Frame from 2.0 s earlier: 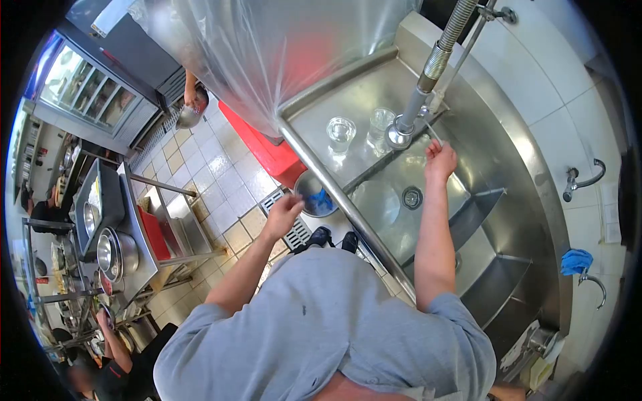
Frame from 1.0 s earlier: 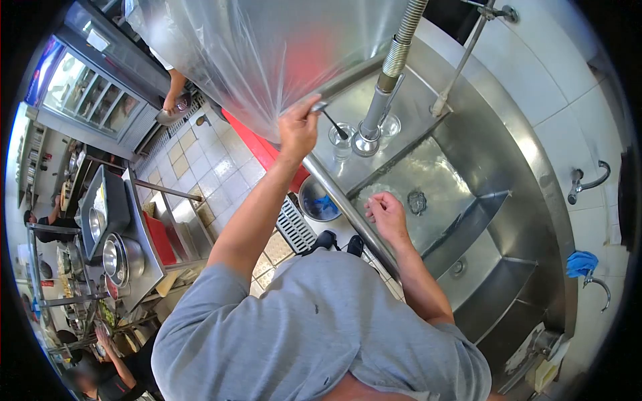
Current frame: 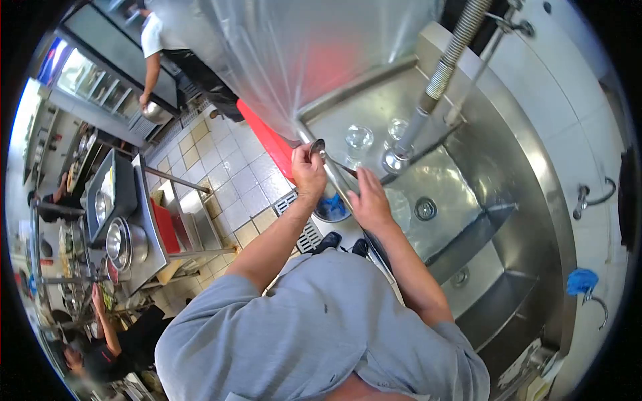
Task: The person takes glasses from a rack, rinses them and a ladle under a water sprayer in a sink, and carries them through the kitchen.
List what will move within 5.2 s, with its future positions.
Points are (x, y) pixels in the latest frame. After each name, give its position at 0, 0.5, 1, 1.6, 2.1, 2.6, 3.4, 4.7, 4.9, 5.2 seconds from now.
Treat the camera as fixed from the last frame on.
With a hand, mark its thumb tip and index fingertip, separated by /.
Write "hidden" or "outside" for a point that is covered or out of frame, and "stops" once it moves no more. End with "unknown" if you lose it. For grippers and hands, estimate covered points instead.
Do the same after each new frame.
small metal ladle: (331, 158) (409, 205) (424, 172) (419, 133) (459, 158) (512, 211) (519, 280) outside (248, 398) outside
clear drinking glass: (357, 143) (357, 143) (356, 140) (356, 158) (399, 180) (418, 203) (411, 229) outside outside outside
clear drinking glass: (397, 133) (397, 133) (397, 133) (396, 134) (432, 170) (493, 219) (501, 266) outside outside outside
left hand: (317, 147)/(316, 145) (361, 162)/(344, 145) (368, 145)/(355, 137) (363, 150)/(357, 159) (414, 179)/(402, 186) (434, 202)/(418, 209) (421, 212)/(419, 240) outside outside outside
right hand: (354, 188)/(361, 167) (407, 211)/(409, 200) (421, 172)/(418, 166) (391, 139)/(414, 127) (441, 179)/(456, 161) (503, 234)/(511, 223) (496, 277)/(505, 276) outside outside/(262, 400) outside

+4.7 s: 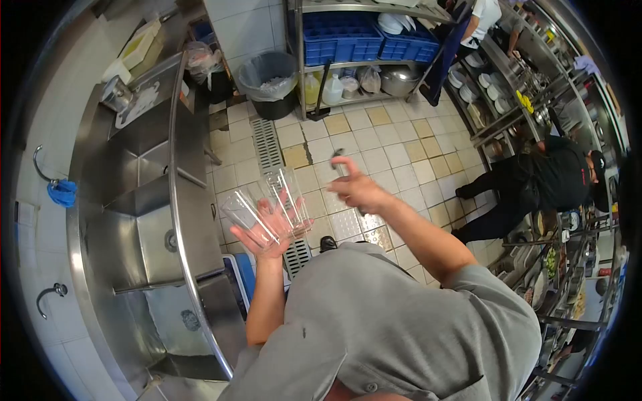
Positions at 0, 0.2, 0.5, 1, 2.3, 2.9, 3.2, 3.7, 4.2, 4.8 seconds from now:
small metal ladle: (346, 177) (422, 187) (407, 168) (437, 128) (508, 101) (510, 67) (510, 57) (490, 32) (459, 2) outside
clear drinking glass: (248, 218) (278, 173) (323, 121) (404, 75) (486, 69) (489, 47) (488, 41) (468, 19) outside outside
clear drinking glass: (286, 200) (314, 163) (354, 125) (423, 91) (506, 96) (508, 64) (510, 56) (488, 31) (457, 1) outside
left hand: (231, 229)/(264, 198) (257, 182)/(295, 156) (303, 119)/(339, 112) (394, 62)/(417, 80) (491, 66)/(487, 75) (488, 42)/(490, 50) (485, 36)/(489, 41) (464, 14)/(469, 19) outside outside
right hand: (333, 182)/(335, 165) (411, 179)/(405, 180) (403, 171)/(400, 168) (430, 125)/(429, 119) (517, 101)/(506, 101) (515, 66)/(505, 63) (516, 58)/(507, 53) (491, 29)/(484, 29) outside outside

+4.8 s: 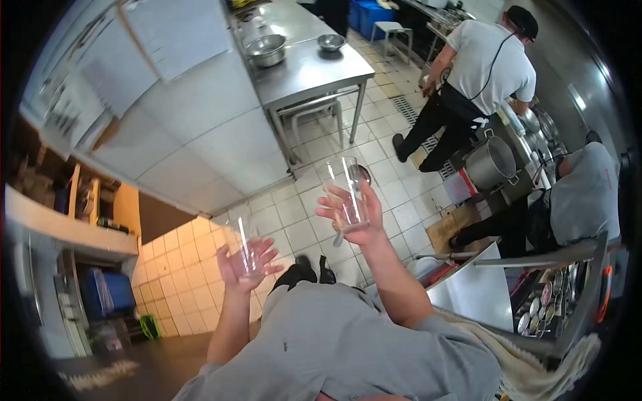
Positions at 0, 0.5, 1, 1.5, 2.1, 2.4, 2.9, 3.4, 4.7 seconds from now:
small metal ladle: (353, 195) (366, 93) (351, 44) (342, 21) (357, 11) (365, 6) outside outside outside
clear drinking glass: (244, 249) (279, 108) (332, 45) (334, 25) (350, 7) (355, 1) outside outside outside
clear drinking glass: (345, 194) (357, 92) (346, 48) (344, 22) (356, 9) (362, 4) outside outside outside
left hand: (224, 242)/(261, 236) (263, 100)/(295, 100) (323, 43)/(335, 39) (325, 23)/(331, 21) (343, 5)/(350, 6) outside/(355, 0) outside outside outside
right hand: (367, 180)/(329, 185) (373, 82)/(347, 88) (347, 40)/(343, 48) (339, 17)/(337, 24) (353, 11)/(357, 14) (360, 6)/(364, 8) outside outside outside

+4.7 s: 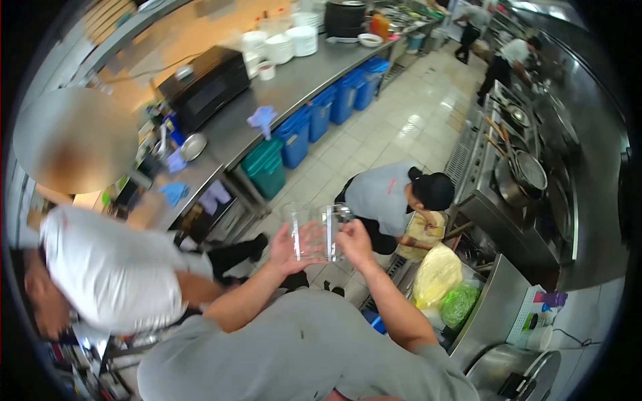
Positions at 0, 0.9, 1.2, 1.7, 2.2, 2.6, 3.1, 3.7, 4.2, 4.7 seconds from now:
small metal ladle: (344, 224) (369, 76) (395, 57) (427, 37) (449, 36) (441, 21) (444, 15) (435, 10) (429, 5) (425, 3)
clear drinking glass: (301, 232) (340, 60) (372, 40) (408, 23) (435, 24) (428, 14) (426, 8) (429, 9) (422, 6) (401, 5)
clear drinking glass: (332, 233) (358, 68) (385, 48) (420, 30) (443, 30) (436, 18) (432, 8) (432, 10) (428, 9) (420, 4)
left hand: (285, 220)/(316, 220) (335, 52)/(350, 59) (369, 33)/(380, 41) (404, 16)/(414, 25) (434, 20)/(440, 26) (424, 12)/(431, 15) (422, 6)/(427, 7) (426, 7)/(428, 7) (419, 5)/(421, 5) (399, 2)/(399, 4)
right hand: (339, 232)/(345, 230) (361, 71)/(365, 78) (389, 50)/(393, 57) (419, 32)/(422, 37) (446, 33)/(445, 36) (438, 19)/(438, 22) (441, 14)/(439, 16) (432, 8)/(429, 9) (427, 6)/(427, 6) (422, 4)/(422, 3)

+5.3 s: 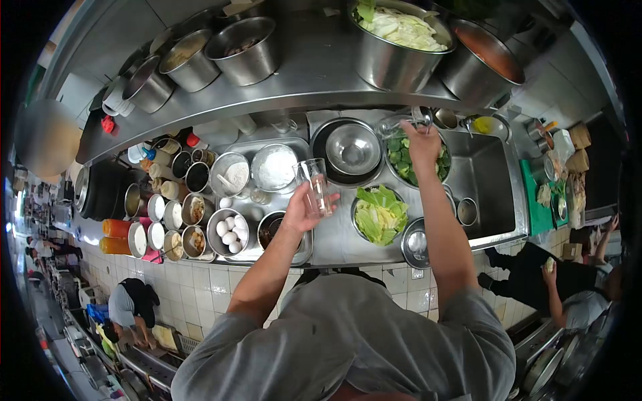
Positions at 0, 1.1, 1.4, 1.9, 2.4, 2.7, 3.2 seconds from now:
left hand: (308, 178)/(321, 173) (331, 107)/(323, 97) (317, 136)/(297, 124) (259, 306)/(244, 299) outside/(358, 400) outside outside
right hand: (403, 123)/(416, 130) (388, 94)/(388, 86) (377, 102)/(382, 93) (371, 100)/(373, 94) (247, 299)/(237, 289) (236, 387)/(225, 383) outside

